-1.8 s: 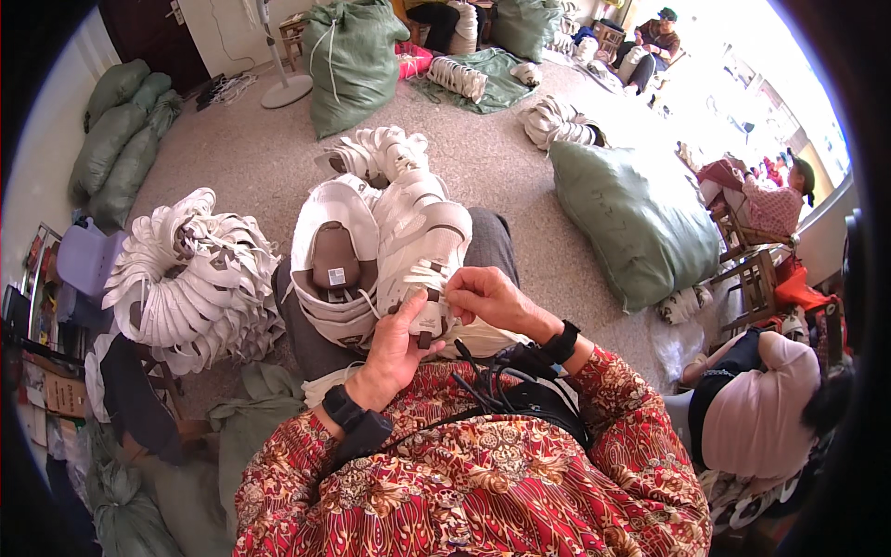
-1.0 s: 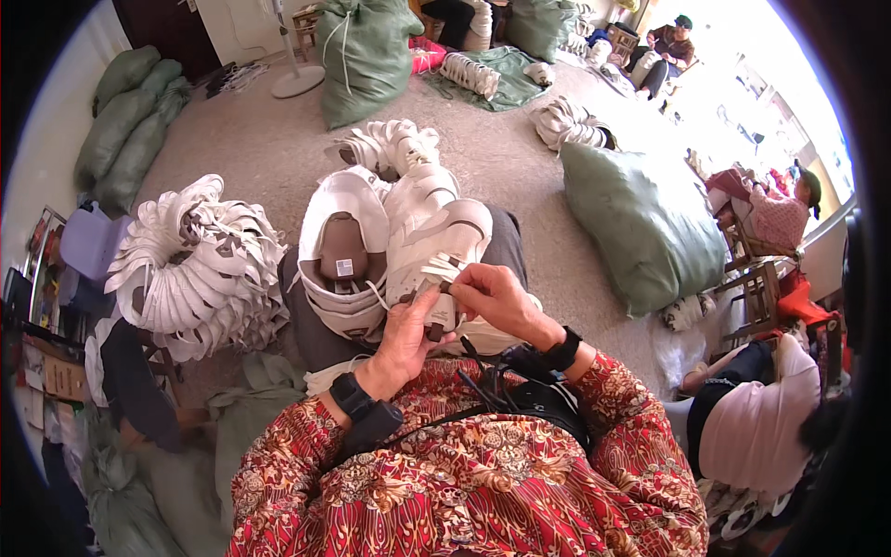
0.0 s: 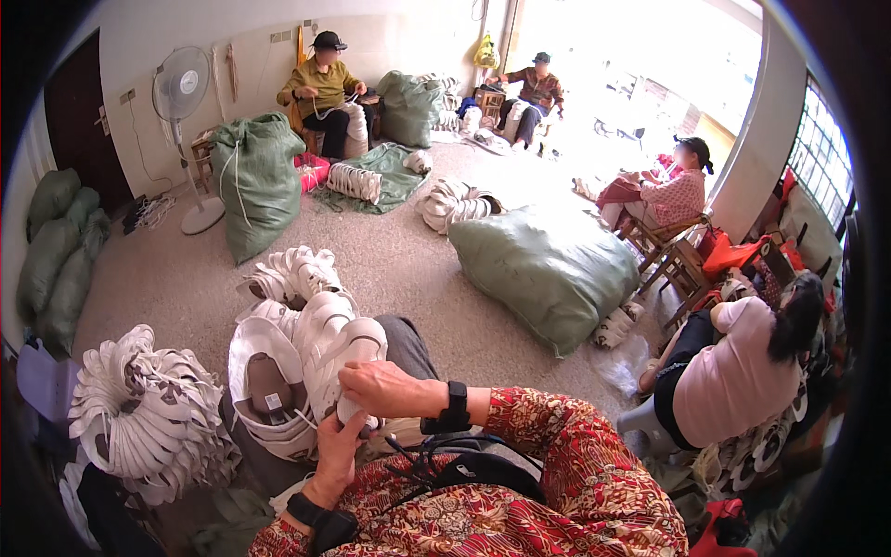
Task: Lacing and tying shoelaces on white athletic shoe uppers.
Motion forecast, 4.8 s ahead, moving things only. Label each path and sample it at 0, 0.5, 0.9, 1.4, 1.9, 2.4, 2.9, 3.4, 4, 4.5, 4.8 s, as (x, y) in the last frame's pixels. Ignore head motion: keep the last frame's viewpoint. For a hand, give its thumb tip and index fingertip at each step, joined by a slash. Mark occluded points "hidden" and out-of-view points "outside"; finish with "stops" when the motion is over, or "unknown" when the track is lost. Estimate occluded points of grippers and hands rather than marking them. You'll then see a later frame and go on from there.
white athletic shoe upper: (355, 365) (356, 368) (357, 384) (355, 389) (359, 377) (356, 383) (353, 375) (352, 374) stops
white flat shoelace: (348, 387) (352, 380) (348, 389) (346, 387) (358, 384) (350, 389) (352, 373) (362, 383) (368, 382) (348, 375) (349, 374)
left hand: (362, 413)/(363, 404) (369, 408)/(373, 402) (369, 410)/(374, 404) (361, 425)/(365, 430) (348, 409)/(350, 395) (302, 421)/(296, 413) (332, 395)/(333, 375) (326, 380)/(326, 374) (369, 408)/(368, 390) (368, 400)/(368, 388) (368, 398)/(367, 383)
right hand: (344, 390)/(353, 385) (358, 382)/(360, 381) (332, 380)/(339, 373) (336, 353)/(346, 348) (385, 418)/(397, 414) (379, 410)/(394, 406) (383, 391)/(399, 393) (486, 319)/(486, 340) (527, 309)/(514, 308) (388, 388)/(391, 391) (384, 385)/(389, 385)

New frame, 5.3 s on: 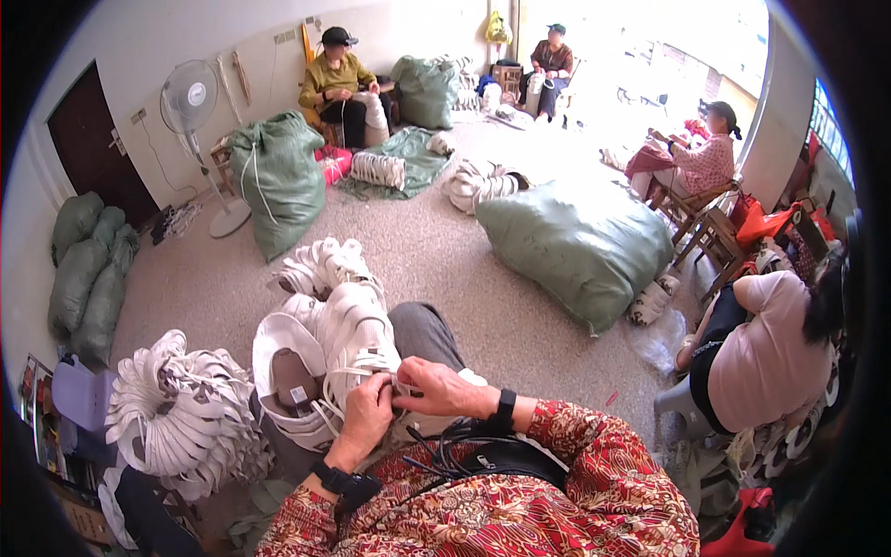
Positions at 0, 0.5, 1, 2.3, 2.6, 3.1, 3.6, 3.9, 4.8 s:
white flat shoelace: (370, 366) (362, 389) (372, 378) (372, 373) (369, 369) (378, 364) (380, 361) (381, 362) (376, 368)
left hand: (391, 386)/(394, 379) (338, 415)/(343, 415) (356, 414)/(356, 414) (345, 383)/(348, 366) (345, 380)/(352, 363) (341, 390)/(346, 379) (317, 394)/(321, 389) (346, 376)/(345, 379) (350, 379)/(349, 378)
right hand: (402, 396)/(407, 379) (400, 395)/(403, 374) (409, 374)/(411, 365) (403, 386)/(407, 375) (387, 379)/(382, 360) (426, 320)/(417, 324) (452, 315)/(443, 321) (464, 306)/(455, 311) (385, 393)/(371, 390)

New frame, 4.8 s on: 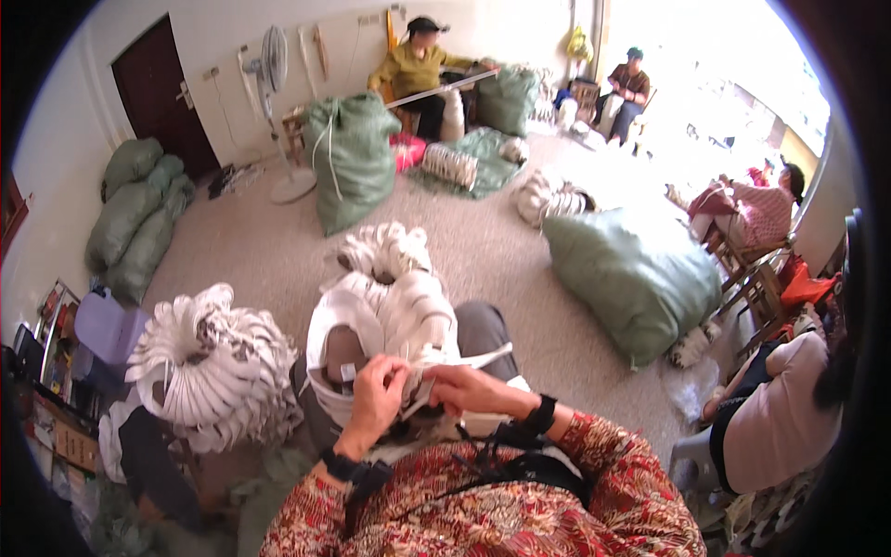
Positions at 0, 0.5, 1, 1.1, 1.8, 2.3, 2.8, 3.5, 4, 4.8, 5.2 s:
white flat shoelace: (434, 362) (430, 357) (426, 358) (425, 360) (440, 366) (433, 369) (443, 365) (439, 370) (440, 372) (454, 409) (440, 372)
left hand: (406, 368)/(405, 367) (417, 378)/(410, 374) (410, 390)/(408, 367) (410, 390)/(407, 370) (413, 385)/(406, 367) (418, 378)/(411, 363) (441, 389)/(443, 376) (382, 399)/(385, 382) (417, 391)/(421, 380) (438, 386)/(442, 376) (363, 366)/(371, 358)
right hand: (438, 389)/(423, 383) (428, 376)/(419, 377) (424, 369)/(418, 375) (421, 372)/(416, 379) (567, 396)/(572, 403) (468, 381)/(469, 378) (470, 360)/(478, 375) (574, 340)/(568, 365) (604, 337)/(592, 354) (562, 425)/(541, 437) (540, 373)/(531, 373)

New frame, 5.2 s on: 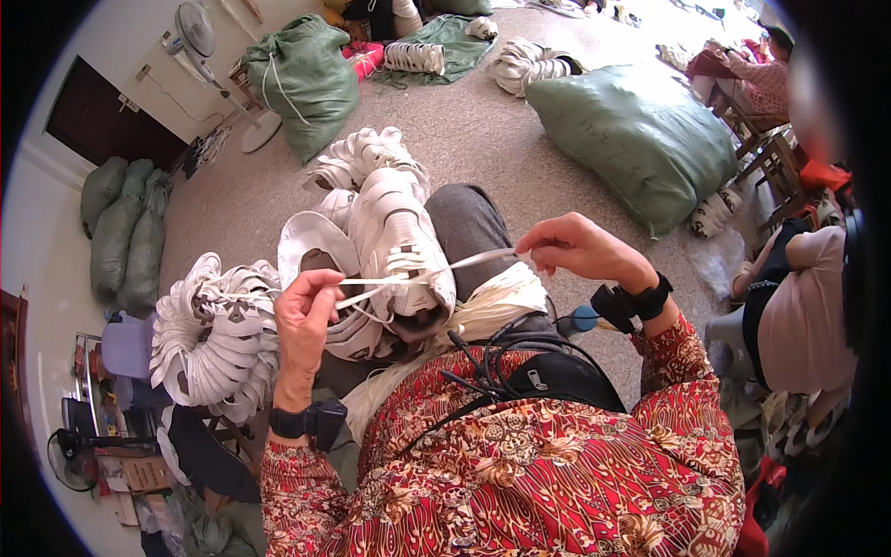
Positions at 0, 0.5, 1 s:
left hand: (332, 290)/(337, 279) (439, 312)/(441, 300) (437, 300)/(442, 292)
right hand: (534, 256)/(523, 256) (463, 286)/(465, 280) (463, 285)/(465, 279)

